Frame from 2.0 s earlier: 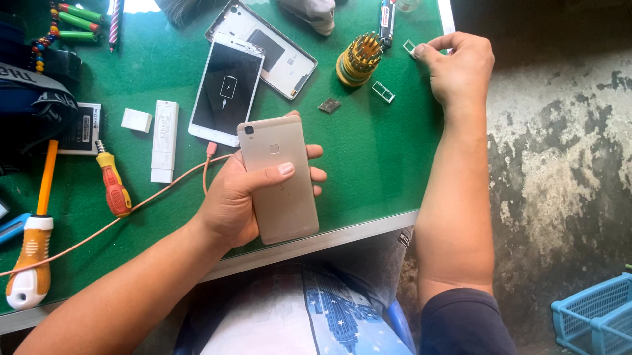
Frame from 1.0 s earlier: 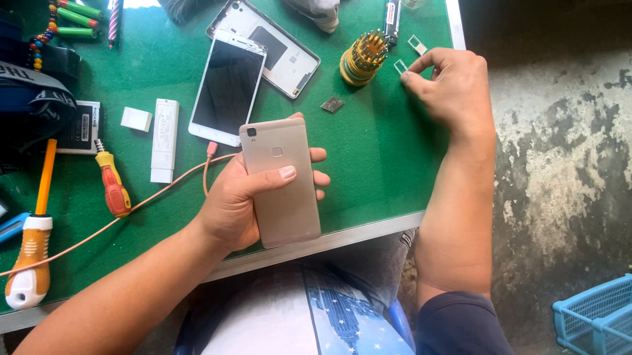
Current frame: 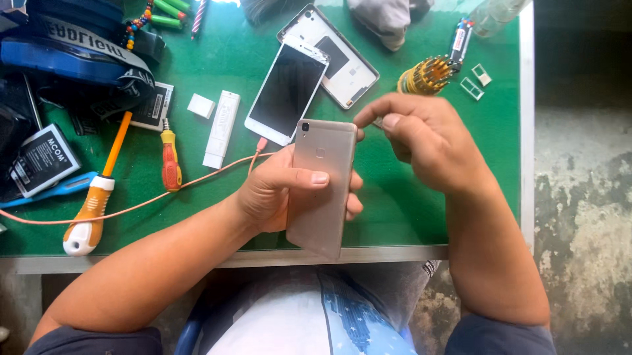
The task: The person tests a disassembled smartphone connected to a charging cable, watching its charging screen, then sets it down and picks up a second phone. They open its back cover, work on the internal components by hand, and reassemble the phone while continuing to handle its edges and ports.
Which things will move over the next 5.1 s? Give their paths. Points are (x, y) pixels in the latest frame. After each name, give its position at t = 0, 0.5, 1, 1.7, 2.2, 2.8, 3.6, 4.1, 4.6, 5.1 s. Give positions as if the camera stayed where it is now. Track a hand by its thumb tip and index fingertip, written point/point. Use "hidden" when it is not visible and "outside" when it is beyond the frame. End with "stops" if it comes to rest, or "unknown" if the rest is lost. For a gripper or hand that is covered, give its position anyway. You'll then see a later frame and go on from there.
gold smartphone: (321, 187) (315, 181) (317, 182) (313, 174) (314, 176) (322, 191) (325, 194) (328, 185) (336, 191) (347, 182)
left hand: (322, 178)/(357, 134) (313, 159)/(355, 135) (314, 160)/(353, 135) (310, 156)/(343, 124) (311, 156)/(346, 125) (321, 178)/(356, 142) (325, 178)/(360, 147) (334, 187)/(357, 138) (380, 220)/(348, 145) (382, 231)/(341, 152)
right hand: (388, 120)/(359, 122) (378, 149)/(366, 137) (374, 162)/(364, 157) (361, 165)/(363, 154) (356, 160)/(364, 149) (365, 158)/(360, 152) (360, 166)/(356, 160) (370, 157)/(360, 148) (361, 219)/(355, 133) (347, 232)/(377, 209)

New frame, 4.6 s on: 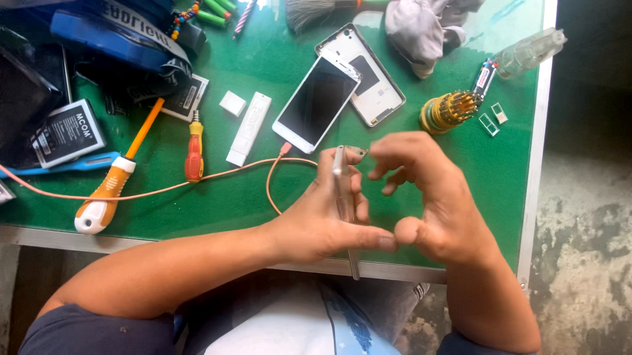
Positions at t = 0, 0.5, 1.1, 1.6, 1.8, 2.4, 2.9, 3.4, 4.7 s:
gold smartphone: (346, 207) (359, 200) (366, 229) (367, 231) (368, 230) (362, 235) (352, 238) (350, 234) (355, 227)
thin metal pin: hidden (384, 169) (384, 169) (384, 169) (384, 169) (384, 169) (381, 176) (378, 183) hidden
left hand: (386, 241)/(362, 164) (385, 251)/(357, 171) (392, 257)/(363, 201) (393, 257)/(363, 199) (391, 256)/(361, 198) (387, 263)/(360, 203) (381, 259)/(356, 204) (378, 253)/(353, 198) (382, 245)/(357, 191)
right hand: (380, 240)/(379, 157) (354, 248)/(385, 230) (373, 256)/(396, 248) (372, 257)/(397, 251) (372, 254)/(395, 250) (415, 201)/(413, 186) (384, 186)/(392, 185) (388, 184)/(387, 174) (420, 232)/(423, 218)

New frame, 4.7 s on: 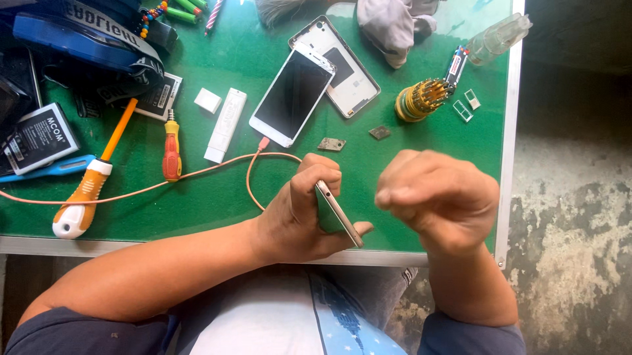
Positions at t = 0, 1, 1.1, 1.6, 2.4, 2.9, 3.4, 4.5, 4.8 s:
gold smartphone: (337, 214) (346, 205) (346, 205) (346, 203) (347, 196) (352, 190) (350, 192) (338, 174) (323, 170)
left hand: (365, 232)/(336, 177) (360, 222)/(339, 168) (359, 222)/(340, 168) (355, 219)/(340, 167) (355, 220)/(338, 161) (353, 218)/(344, 141) (346, 221)/(348, 142) (336, 201)/(318, 138) (311, 195)/(299, 138)
right hand: (399, 212)/(401, 198) (378, 228)/(389, 216) (379, 228)/(388, 216) (379, 224)/(388, 215) (378, 215)/(387, 208) (423, 173)/(424, 163) (386, 206)/(387, 196) (383, 163)/(384, 160) (363, 181)/(361, 181)

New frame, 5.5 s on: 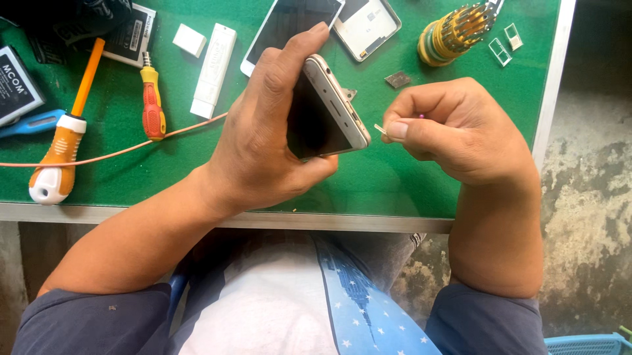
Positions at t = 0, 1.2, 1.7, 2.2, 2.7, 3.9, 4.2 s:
gold smartphone: (326, 110) (328, 138) (331, 138) (330, 133) (331, 134) (333, 143) (330, 147)
tiny gold plastic strip: (380, 129) (371, 136) (378, 134) (381, 139) (373, 140) hidden hidden
left hand: (329, 141)/(308, 37) (350, 148)/(330, 78) (353, 148)/(334, 81) (348, 143)/(329, 77) (351, 143)/(329, 77) (352, 137)/(328, 96) (350, 138)/(325, 99)
right hand: (395, 128)/(392, 139) (386, 134)/(387, 141) (395, 134)/(393, 139) (404, 133)/(392, 142) (395, 134)/(388, 143) (358, 134)/(361, 133) (358, 131)/(363, 130)

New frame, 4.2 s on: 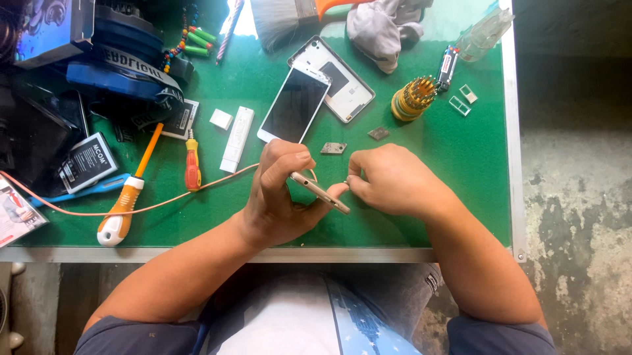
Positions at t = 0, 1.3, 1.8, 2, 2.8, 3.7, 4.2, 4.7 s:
gold smartphone: (319, 192) (313, 162) (301, 160) (292, 155) (287, 152) (286, 153) (283, 159) (283, 159)
left hand: (339, 185)/(304, 158) (317, 175)/(271, 143) (318, 178)/(255, 143) (315, 169)/(251, 136) (315, 162)/(261, 128) (318, 161)/(250, 128) (318, 161)/(251, 123) (320, 164)/(255, 125)
right hand: (352, 180)/(357, 179) (316, 254)/(310, 244) (335, 208)/(319, 210) (340, 176)/(342, 184) (346, 178)/(341, 178) (343, 173)/(337, 177) (340, 227)/(336, 227) (371, 164)/(366, 152)

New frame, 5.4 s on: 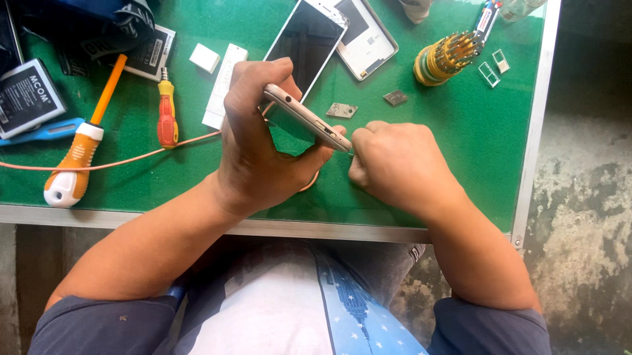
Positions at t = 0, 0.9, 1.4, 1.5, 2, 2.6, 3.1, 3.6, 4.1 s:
gold smartphone: (305, 120) (361, 166) (366, 164) (367, 163) (367, 162) (367, 163) (368, 167) (368, 164) (353, 135)
tiny gold plastic strip: (352, 154) (381, 176) (387, 176) (387, 175) (387, 173) (382, 170) (386, 173) (382, 165) hidden
left hand: (336, 131)/(278, 68) (359, 173)/(368, 125) (362, 174)/(376, 125) (363, 173)/(377, 123) (358, 176)/(373, 121) (359, 174)/(373, 122) (364, 171)/(376, 125) (358, 172)/(377, 120) (343, 145)/(356, 93)
right hand: (361, 159)/(370, 157) (393, 184)/(391, 183) (394, 181)/(397, 181) (392, 180)/(399, 180) (399, 174)/(398, 178) (390, 174)/(392, 178) (399, 175)/(397, 178) (389, 168)/(394, 172) (379, 153)/(387, 137)

